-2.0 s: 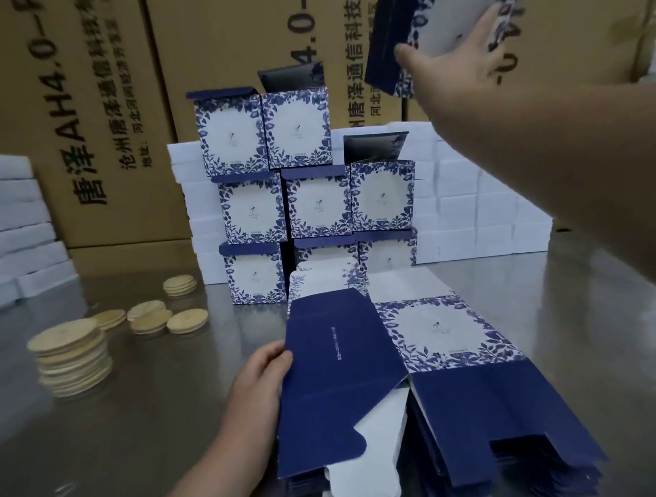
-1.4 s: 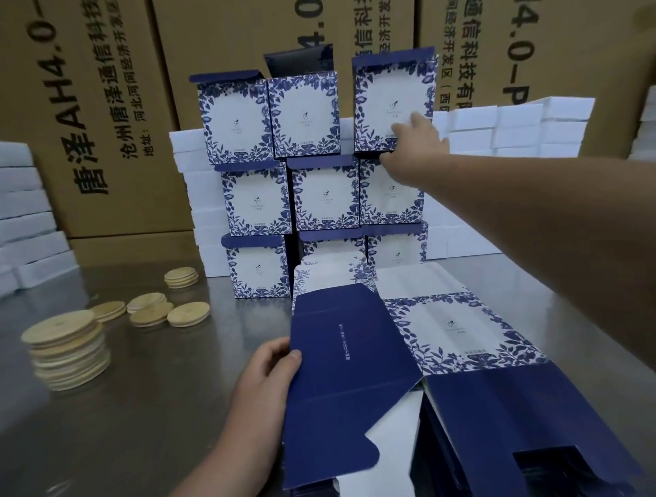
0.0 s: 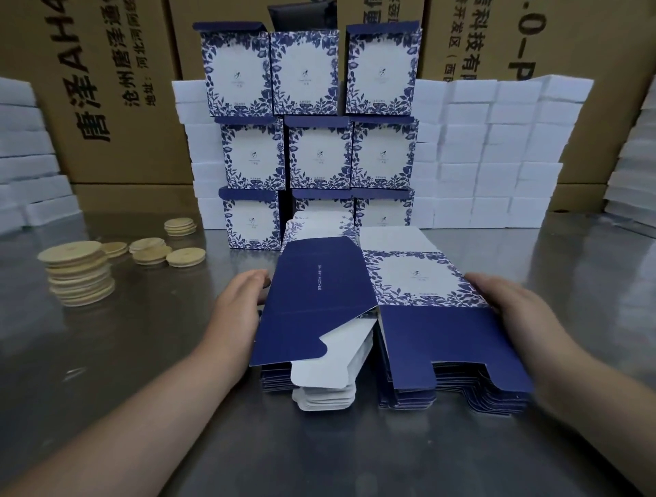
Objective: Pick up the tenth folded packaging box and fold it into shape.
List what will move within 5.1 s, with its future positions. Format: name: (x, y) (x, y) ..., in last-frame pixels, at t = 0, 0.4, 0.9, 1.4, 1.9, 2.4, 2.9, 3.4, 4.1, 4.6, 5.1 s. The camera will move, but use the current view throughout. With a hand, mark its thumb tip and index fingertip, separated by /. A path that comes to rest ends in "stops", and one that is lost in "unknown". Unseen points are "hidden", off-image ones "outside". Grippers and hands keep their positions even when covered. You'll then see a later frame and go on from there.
blue and white floral packaging box: (375, 297) (374, 289) (385, 272) (401, 272) (412, 280) (415, 273) (390, 273) (385, 268) (380, 268) (386, 266) (389, 262)
left hand: (256, 271)/(277, 272) (257, 269)/(285, 270) (253, 252)/(290, 251) (276, 262)/(302, 251) (317, 288)/(328, 267) (336, 304)/(323, 217) (315, 294)/(306, 208) (332, 307)/(321, 210) (328, 311)/(298, 225) (350, 333)/(329, 237) (313, 312)/(329, 280)

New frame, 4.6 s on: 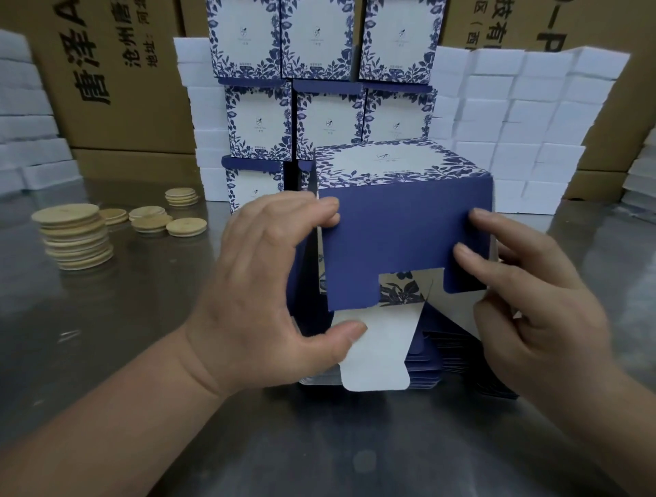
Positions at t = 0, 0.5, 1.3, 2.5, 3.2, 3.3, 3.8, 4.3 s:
blue and white floral packaging box: (400, 236) (402, 232) (363, 231) (335, 228) (340, 233) (337, 230) (322, 215) (352, 221)
left hand: (357, 304)/(339, 199) (318, 280)/(335, 249) (360, 263)/(307, 177) (347, 254)/(280, 182) (350, 261)/(287, 190) (348, 258)/(283, 191) (339, 237)/(265, 180) (290, 214)/(291, 146)
right hand: (494, 273)/(460, 230) (482, 279)/(438, 259) (444, 294)/(404, 289) (395, 363)/(408, 234) (344, 389)/(380, 225) (352, 376)/(385, 220) (339, 365)/(369, 307) (347, 387)/(350, 274)

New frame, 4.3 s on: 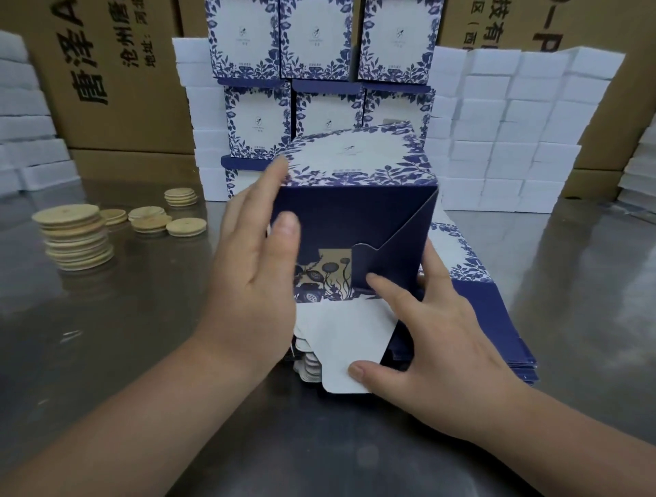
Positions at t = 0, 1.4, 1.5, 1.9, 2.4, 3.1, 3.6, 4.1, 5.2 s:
blue and white floral packaging box: (354, 220) (403, 205) (415, 200) (389, 218) (406, 240) (415, 243) (418, 246) (421, 249) (406, 226)
left hand: (294, 213)/(294, 147) (317, 267)/(360, 232) (339, 298)/(381, 232) (353, 269)/(340, 266) (371, 282)/(341, 202) (373, 277)/(340, 214) (378, 274)/(362, 239) (379, 269)/(369, 236) (360, 265)/(353, 232)
right hand: (350, 384)/(351, 273) (440, 287)/(417, 234) (460, 280)/(432, 232) (424, 303)/(445, 219) (410, 292)/(428, 254) (405, 286)/(441, 233) (404, 283)/(443, 243) (403, 284)/(447, 240) (411, 285)/(436, 222)

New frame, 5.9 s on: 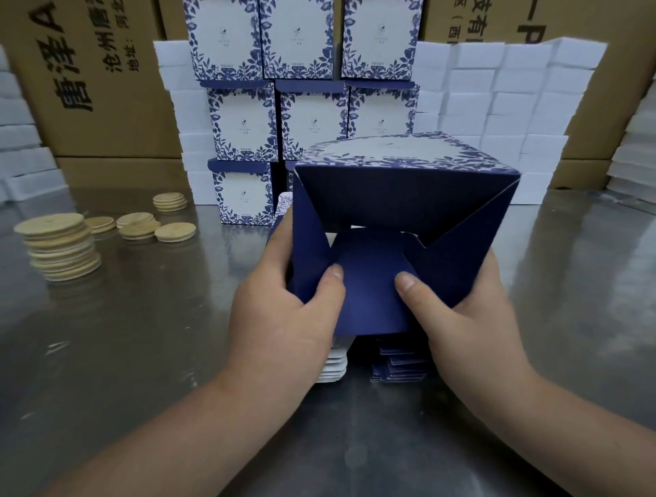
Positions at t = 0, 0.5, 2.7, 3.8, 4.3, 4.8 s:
blue and white floral packaging box: (398, 231) (400, 238) (395, 242) (385, 264) (386, 261) (388, 258)
left hand: (344, 262)/(336, 230) (342, 261)/(340, 239) (332, 270)/(284, 166) (315, 243)/(324, 202) (332, 247)/(317, 186) (323, 255)/(302, 169)
right hand: (396, 280)/(426, 225) (409, 278)/(435, 231) (467, 288)/(504, 167) (432, 189)/(452, 127) (454, 185)/(435, 167) (442, 197)/(443, 191)

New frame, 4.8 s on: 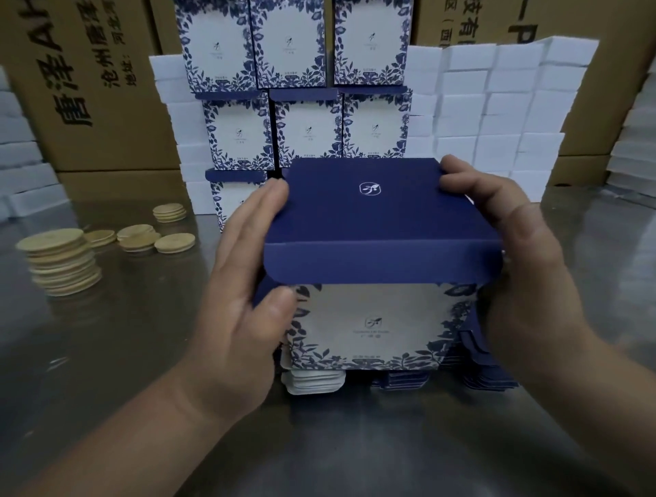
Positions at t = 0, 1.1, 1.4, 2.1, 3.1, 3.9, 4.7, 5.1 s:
blue and white floral packaging box: (379, 266) (372, 269) (371, 262) (377, 215) (375, 234) (391, 249) stops
left hand: (313, 267)/(291, 181) (318, 251)/(310, 215) (300, 247)/(297, 209) (252, 229)/(282, 188) (293, 233)/(295, 176) (317, 259)/(338, 198) (316, 262)/(340, 210) (311, 258)/(331, 212)
right hand: (432, 203)/(432, 198) (402, 250)/(424, 227) (464, 195)/(468, 166) (470, 221)/(459, 183) (485, 208)/(450, 177) (491, 221)/(461, 186) (477, 202)/(454, 183) (465, 200)/(436, 177)

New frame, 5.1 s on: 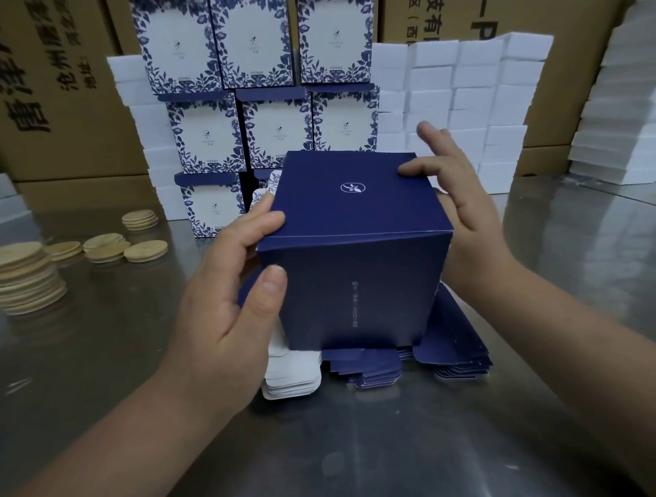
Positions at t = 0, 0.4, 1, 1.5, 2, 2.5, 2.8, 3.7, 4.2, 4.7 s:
blue and white floral packaging box: (356, 246) (358, 249) (346, 237) (336, 242) (323, 222) (334, 219) (347, 223) (350, 216) (394, 183) (496, 217)
left hand: (274, 260)/(292, 213) (276, 262)/(294, 214) (291, 272)/(284, 191) (254, 245)/(199, 181) (300, 276)/(270, 239) (301, 283)/(265, 207) (335, 316)/(302, 210) (360, 352)/(330, 244) (315, 310)/(318, 244) (177, 271)/(201, 266)
right hand: (429, 195)/(399, 173) (437, 196)/(410, 167) (496, 156)/(458, 123) (417, 220)/(410, 183) (391, 236)/(378, 215) (347, 265)/(419, 170) (326, 285)/(442, 171) (322, 290)/(433, 169) (374, 235)/(484, 136) (458, 236)/(548, 207)

